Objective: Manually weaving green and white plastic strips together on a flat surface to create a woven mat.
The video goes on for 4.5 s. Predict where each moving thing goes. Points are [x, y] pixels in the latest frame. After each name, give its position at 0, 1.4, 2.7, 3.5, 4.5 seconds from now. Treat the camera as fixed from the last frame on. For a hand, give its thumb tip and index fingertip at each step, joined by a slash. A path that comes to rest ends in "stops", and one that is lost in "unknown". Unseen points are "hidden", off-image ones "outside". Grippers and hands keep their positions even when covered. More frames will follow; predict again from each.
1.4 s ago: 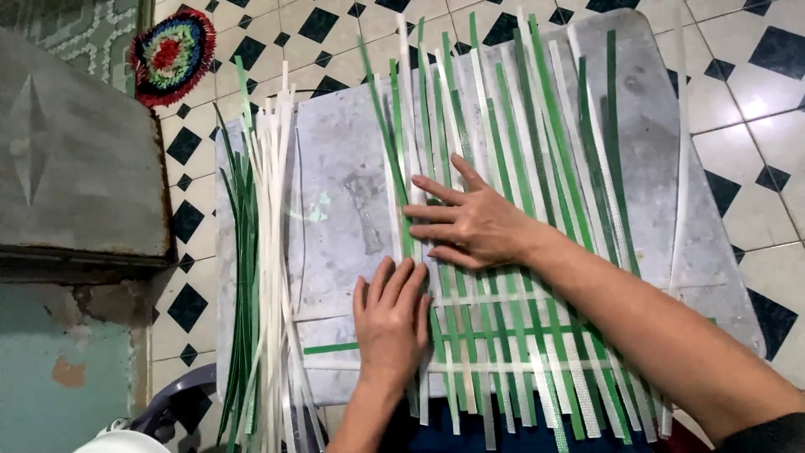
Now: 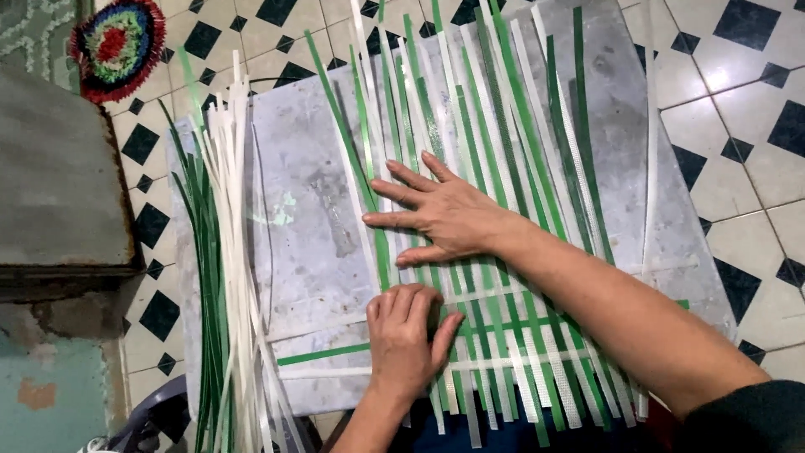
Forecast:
green and white woven strip mat: [497, 258] [495, 250] [476, 233] stops
white plastic strip: [650, 201] [650, 201] [657, 233] [602, 216] [600, 235]
left hand: [458, 311]/[439, 302] [522, 300]/[510, 291] [633, 312]/[623, 243] [647, 335]/[628, 229] [637, 327]/[630, 243]
right hand: [399, 266]/[363, 218] [399, 264]/[365, 217] [655, 104]/[672, 122] [589, 169]/[599, 171] [648, 362]/[652, 381]

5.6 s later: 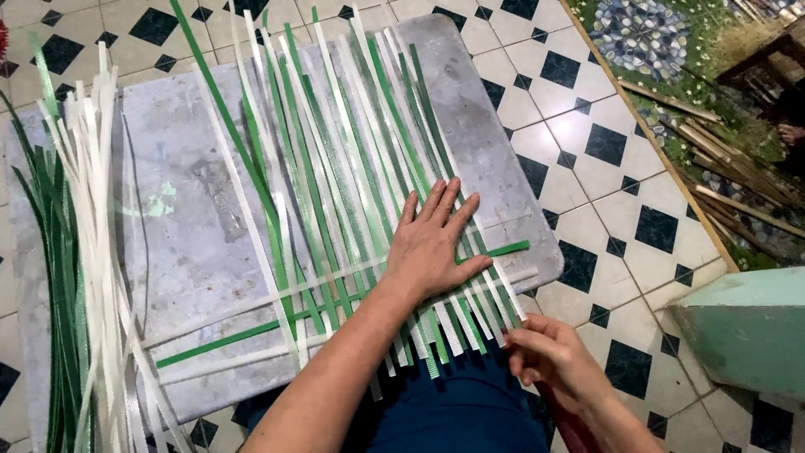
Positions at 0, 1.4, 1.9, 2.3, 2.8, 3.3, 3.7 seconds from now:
right hand: [508, 335]/[506, 337] [486, 323]/[490, 326] [490, 318]/[494, 325] [492, 328]/[496, 342] [483, 332]/[493, 341] [477, 333]/[476, 345] [463, 333]/[473, 344]

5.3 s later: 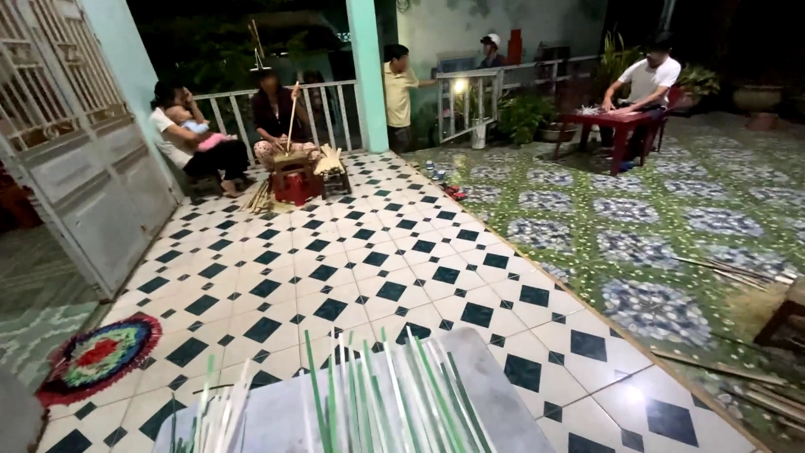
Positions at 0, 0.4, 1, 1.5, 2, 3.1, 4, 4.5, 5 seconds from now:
green and white woven strip mat: [396, 409] [396, 409] [396, 409] outside outside outside outside outside outside

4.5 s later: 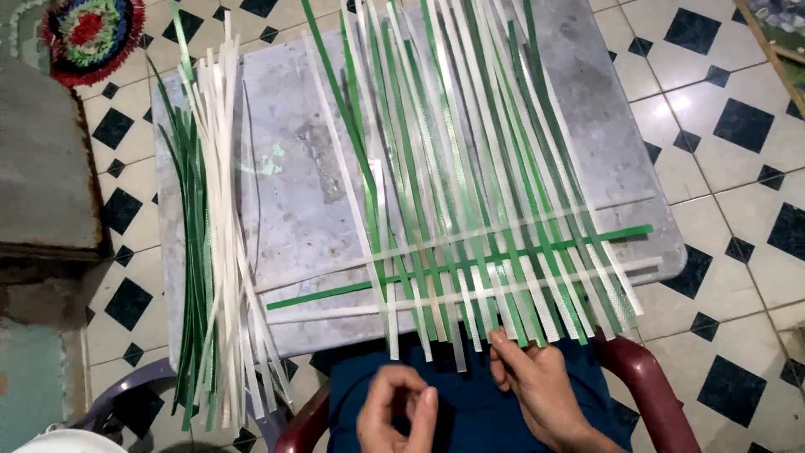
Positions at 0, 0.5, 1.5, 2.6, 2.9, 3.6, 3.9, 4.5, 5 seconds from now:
left hand: [437, 385]/[428, 393] [468, 367]/[472, 374] [442, 329]/[442, 350] [429, 339]/[432, 345] [441, 337]/[427, 356] [429, 345]/[428, 344] [434, 356]/[438, 352] [431, 350]/[431, 349] [410, 347]/[417, 354]
right hand: [494, 333]/[489, 362] [480, 333]/[482, 358] [481, 333]/[482, 351] [482, 331]/[479, 345] [482, 331]/[486, 357] stops

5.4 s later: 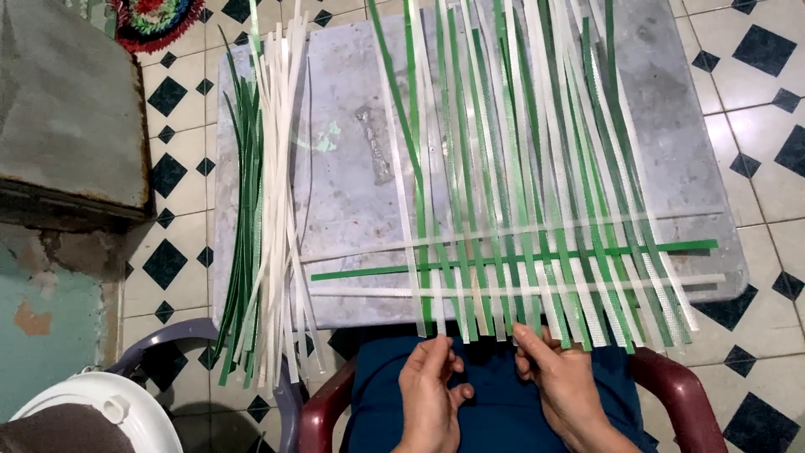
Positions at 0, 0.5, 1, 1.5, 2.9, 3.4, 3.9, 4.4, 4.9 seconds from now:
left hand: [441, 334]/[449, 346] [450, 334]/[454, 350] [432, 330]/[433, 343] [434, 344]/[421, 359] [423, 138]/[400, 129] [421, 153]/[404, 147] [417, 137]/[407, 139] [418, 140]/[402, 128] [439, 188]/[437, 155]
right hand: [520, 329]/[513, 340] [518, 327]/[520, 349] [519, 326]/[518, 345] [519, 329]/[522, 357] unknown

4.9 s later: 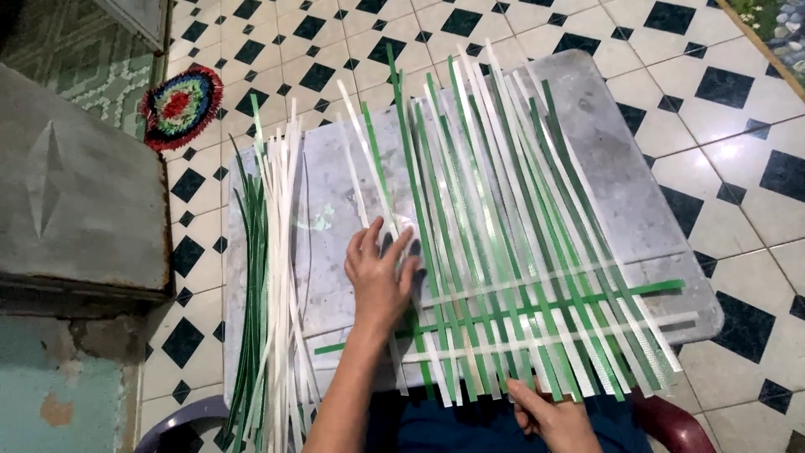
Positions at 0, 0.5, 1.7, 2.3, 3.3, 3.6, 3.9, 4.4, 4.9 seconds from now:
green and white woven strip mat: [509, 245] [509, 243] [510, 241] [511, 242] [508, 244] [508, 245] [509, 245] [506, 244] [487, 246]
left hand: [417, 259]/[412, 230] [403, 297]/[401, 262] [447, 369]/[430, 273] [444, 373]/[415, 266] [431, 386]/[403, 271] [432, 385]/[407, 270] [432, 372]/[407, 261] [428, 372]/[405, 259] [338, 327]/[345, 318]
right hand: [510, 381]/[516, 403] [510, 378]/[516, 409] [510, 376]/[503, 400] [508, 376]/[501, 402] [508, 377]/[502, 402] [510, 380]/[503, 392] [513, 381]/[505, 405] [509, 381]/[504, 395] [559, 431]/[537, 428]

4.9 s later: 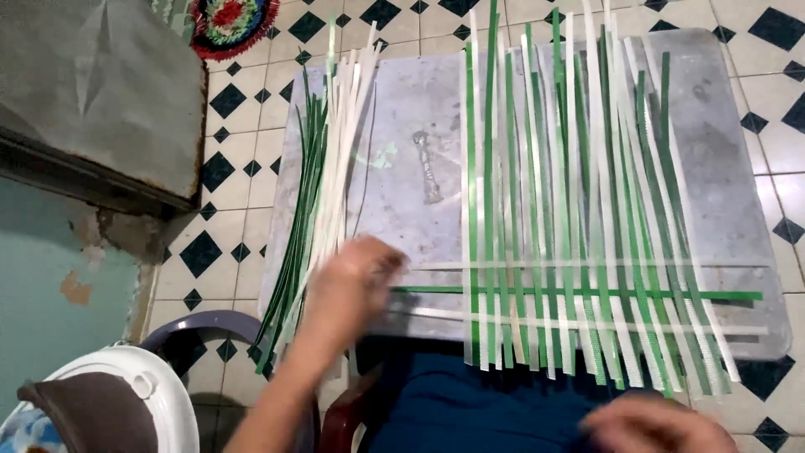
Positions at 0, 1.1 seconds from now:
left hand: [397, 268]/[405, 261] [443, 289]/[447, 266]
right hand: [594, 420]/[568, 412] [688, 272]/[707, 232]

